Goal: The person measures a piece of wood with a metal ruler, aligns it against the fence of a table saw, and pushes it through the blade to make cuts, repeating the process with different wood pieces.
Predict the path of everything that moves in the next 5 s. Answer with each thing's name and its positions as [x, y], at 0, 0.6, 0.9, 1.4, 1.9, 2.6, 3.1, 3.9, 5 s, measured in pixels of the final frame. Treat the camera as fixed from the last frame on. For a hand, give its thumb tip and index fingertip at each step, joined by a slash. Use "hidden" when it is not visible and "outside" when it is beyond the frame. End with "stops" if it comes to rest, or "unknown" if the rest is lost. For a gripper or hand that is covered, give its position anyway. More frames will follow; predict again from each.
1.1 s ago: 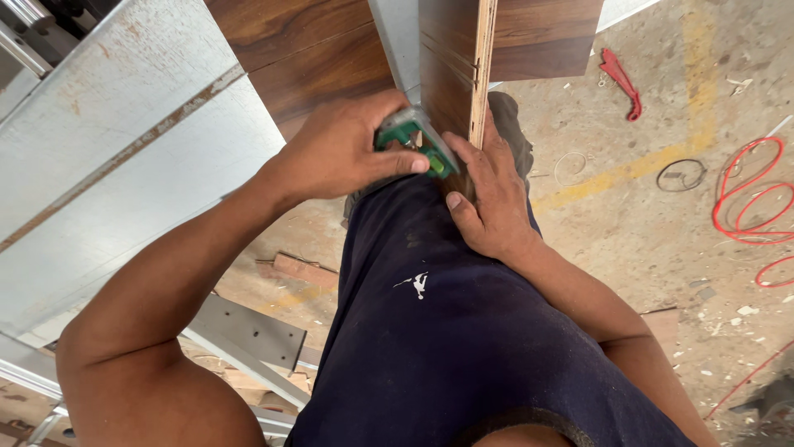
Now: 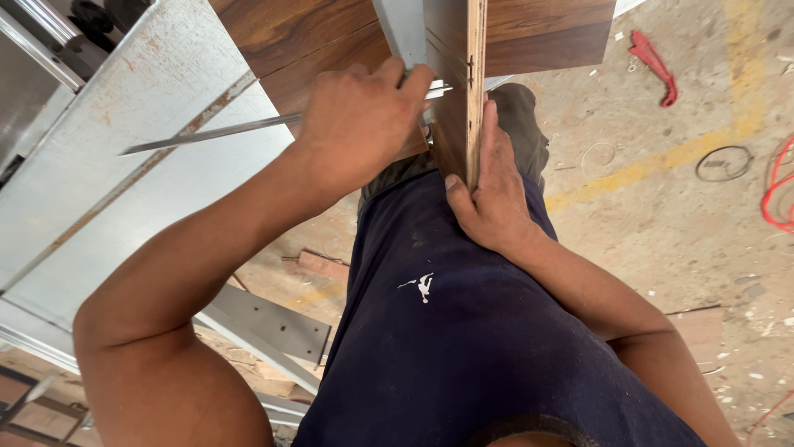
combination square with green head and metal ruler: [295, 118] [310, 101] [314, 97] [317, 96] [310, 99] [307, 87] [312, 89] stops
dark laminated plywood panel: [462, 87] [461, 75] [464, 73] [466, 72] [466, 64] [463, 61] [466, 64] [475, 59] [469, 54]
left hand: [423, 108]/[404, 88] [424, 104]/[437, 53] [428, 95]/[441, 53] [428, 94]/[438, 51] [425, 94]/[432, 58] [417, 85]/[426, 45] [424, 82]/[433, 40] [430, 77]/[434, 39] [430, 74]/[429, 48]

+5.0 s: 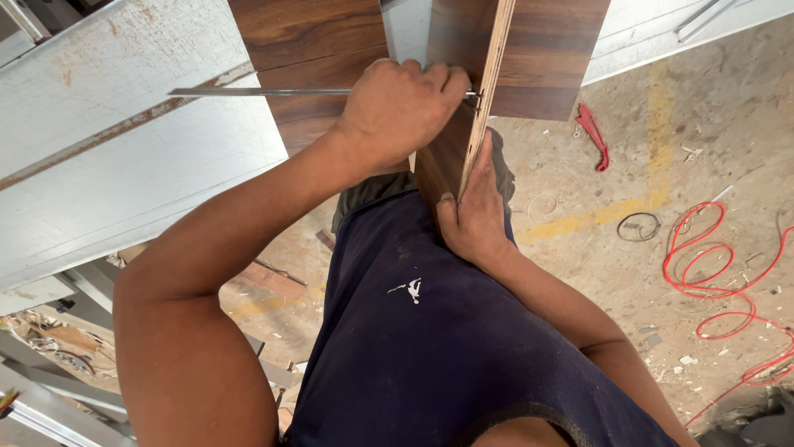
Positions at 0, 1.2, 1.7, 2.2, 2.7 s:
combination square with green head and metal ruler: [333, 92] [331, 89] [448, 94] [413, 165] [420, 181]
left hand: [440, 99]/[444, 77] [435, 100]/[439, 82] [432, 105]/[422, 88] [424, 167]/[413, 147] [427, 180]/[438, 144]
right hand: [450, 198]/[496, 136] [446, 196]/[492, 135] [444, 191]/[492, 131] [422, 177]/[436, 162] [412, 192]/[414, 172]

